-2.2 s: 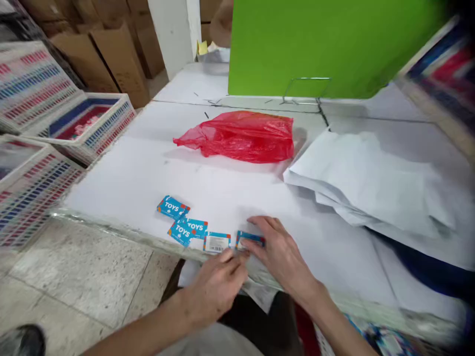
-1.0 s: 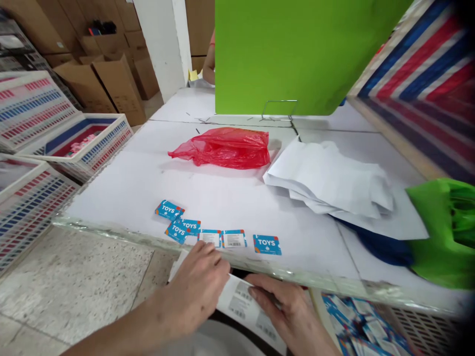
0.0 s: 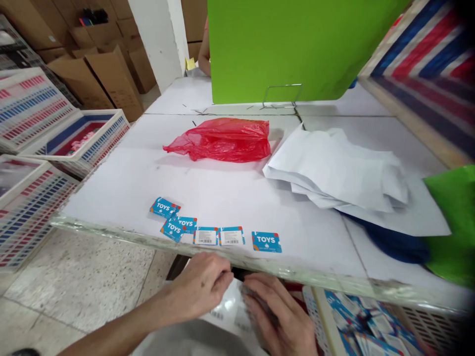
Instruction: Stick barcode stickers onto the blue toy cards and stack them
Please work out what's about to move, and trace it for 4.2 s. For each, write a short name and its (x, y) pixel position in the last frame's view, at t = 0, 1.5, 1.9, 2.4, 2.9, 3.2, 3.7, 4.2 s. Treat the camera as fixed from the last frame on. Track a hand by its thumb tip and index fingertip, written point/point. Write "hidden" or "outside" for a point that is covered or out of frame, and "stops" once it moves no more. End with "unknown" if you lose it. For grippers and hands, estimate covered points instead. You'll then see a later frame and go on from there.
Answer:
blue toy card: (266, 242) (266, 242) (266, 242) (266, 242) (266, 242) (266, 242) (270, 246) (232, 236)
white strip of barcode stickers: (229, 307) (245, 292) (243, 293) (243, 290) (242, 288) (242, 289) (244, 311) (209, 295)
white barcode sticker: hidden (269, 250) (269, 250) (268, 250) (267, 248) (269, 250) (268, 248) (233, 238)
left hand: (226, 271)/(224, 291) (252, 304)/(253, 295) (252, 297)/(252, 293) (254, 294)/(257, 288) (260, 294)/(260, 280) (256, 296)/(258, 283) (236, 299)/(240, 297) (193, 278)/(203, 277)
right hand: (251, 299)/(244, 284) (272, 240)/(269, 247) (269, 241)/(266, 247) (267, 241)/(265, 248) (268, 241)/(262, 231) (267, 225)/(269, 209) (280, 254)/(280, 247) (238, 241)/(231, 234)

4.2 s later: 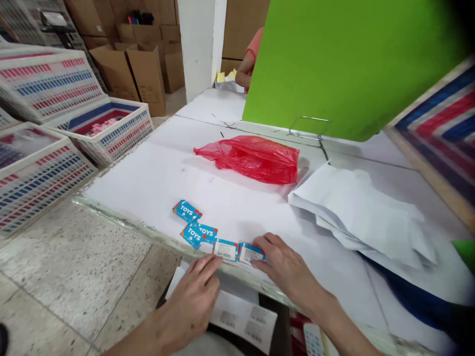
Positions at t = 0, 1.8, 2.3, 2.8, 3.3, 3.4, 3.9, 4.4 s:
blue toy card: (252, 253) (259, 157) stops
blue toy card: (207, 234) (207, 234) (207, 234) (207, 234) (230, 248) (239, 250) stops
blue toy card: (193, 235) (193, 235) (193, 238) (224, 242) (265, 255) (260, 258) (264, 263) (264, 258)
white strip of barcode stickers: (226, 311) hidden (189, 292) (205, 294) (225, 304) (219, 302) (234, 307) (234, 320)
white barcode sticker: (252, 255) (258, 157) stops
right hand: (258, 260)/(251, 251) (224, 206)/(225, 205) (200, 244)/(197, 235) (229, 243)/(229, 248) (247, 270)/(237, 252) (251, 275)/(240, 256) (284, 281)/(262, 263) (273, 323)/(265, 306)

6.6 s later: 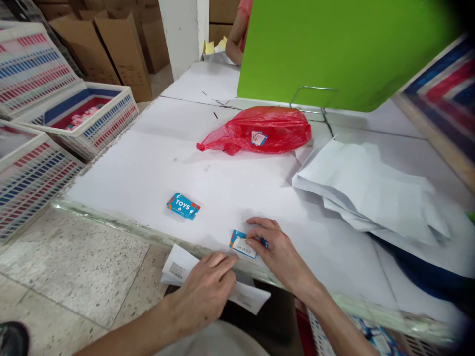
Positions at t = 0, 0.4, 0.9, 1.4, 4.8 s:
white strip of barcode stickers: (215, 281) (215, 281) (214, 278) (213, 279) (230, 310)
white barcode sticker: (244, 247) (244, 247) (256, 139) stops
left hand: (227, 281)/(230, 287) (226, 280)/(232, 283) (228, 281)/(233, 277) (225, 280)/(233, 277) (153, 297)/(154, 261)
right hand: (250, 239)/(245, 245) (249, 239)/(246, 247) (251, 234)/(252, 213) (244, 236)/(252, 209) unknown

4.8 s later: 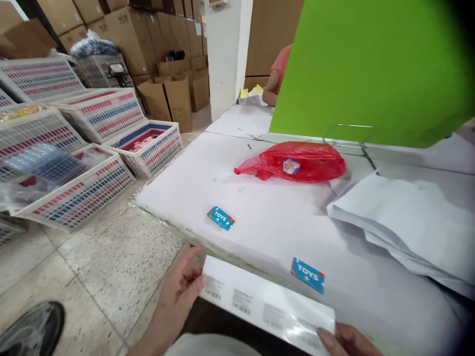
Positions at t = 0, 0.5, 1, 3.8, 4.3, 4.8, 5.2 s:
white strip of barcode stickers: (266, 305) (268, 317) (253, 314) hidden hidden (247, 302) (273, 322)
white barcode sticker: (213, 288) (203, 294) (195, 298) hidden hidden (255, 291) (273, 305)
left hand: (205, 274)/(201, 252) (199, 285)/(192, 274) (190, 290)/(185, 281) unknown

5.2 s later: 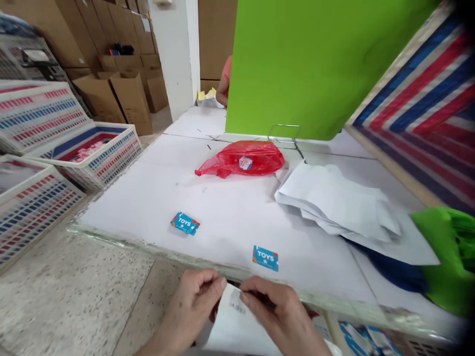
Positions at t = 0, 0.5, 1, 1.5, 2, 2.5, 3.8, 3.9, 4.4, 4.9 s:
white strip of barcode stickers: (237, 321) (249, 321) (249, 323) (268, 323) (272, 311) (274, 307) (272, 304) (273, 307) (274, 317) (254, 295)
white barcode sticker: (237, 303) (244, 300) (245, 304) (289, 261) (271, 256) (270, 256) (268, 253) (263, 258) stops
left hand: (228, 278)/(217, 304) (238, 277)/(227, 299) (236, 275)/(227, 298) (239, 284)/(241, 299) (250, 275)/(257, 281) (253, 270)/(259, 270) (246, 269)/(263, 273) (245, 270)/(262, 272) (249, 270)/(262, 270) (217, 257)/(220, 271)
right hand: (243, 294)/(239, 304) (255, 302)/(248, 292) (260, 307)/(253, 300) (299, 265)/(295, 269) (275, 249)/(275, 256) (274, 249)/(274, 258) (270, 249)/(270, 240) (263, 244)/(267, 234) (287, 254)/(280, 244) (264, 298)/(267, 318)

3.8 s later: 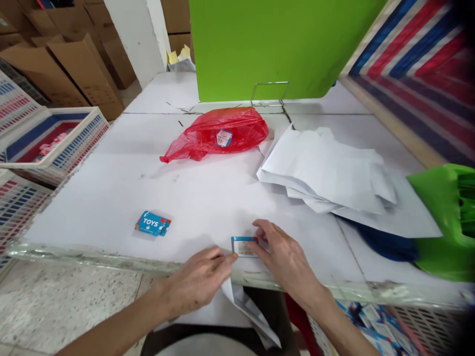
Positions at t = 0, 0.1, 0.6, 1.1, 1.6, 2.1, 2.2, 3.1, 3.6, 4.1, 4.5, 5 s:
blue toy card: (245, 246) (245, 246) (245, 246) (245, 246) (245, 246) (245, 246) (245, 246) (245, 246) (245, 246) (232, 249) (240, 255) (240, 255)
blue toy card: (153, 223) (153, 223) (153, 223) (153, 223) (153, 223) (153, 223) (153, 223) (151, 228) (161, 224) (197, 243) stops
white strip of barcode stickers: (249, 310) (250, 312) (250, 325) (226, 309) (218, 318) (219, 314) (220, 314) (190, 314) (185, 322) (192, 332) (198, 321) (205, 308)
white barcode sticker: (246, 248) (239, 256) stops
left hand: (220, 272)/(241, 271) (220, 273)/(240, 270) (224, 273)/(239, 269) (174, 277)/(186, 284) (194, 293)/(198, 301) (192, 284)/(194, 282) (192, 284)/(194, 284) (143, 300)/(149, 302) (137, 300)/(142, 316) (147, 304)/(144, 326) (163, 294)/(160, 313) (182, 286)/(183, 300)
right hand: (249, 241)/(249, 231) (242, 237)/(246, 224) (267, 247)/(260, 235) (239, 307)/(244, 324) (216, 304)/(207, 299) (221, 305)/(210, 297) (223, 307)/(211, 302) (148, 243)/(153, 218) (165, 232)/(162, 220) (221, 255)/(214, 236) (220, 309)/(211, 293) (217, 302)/(209, 291)

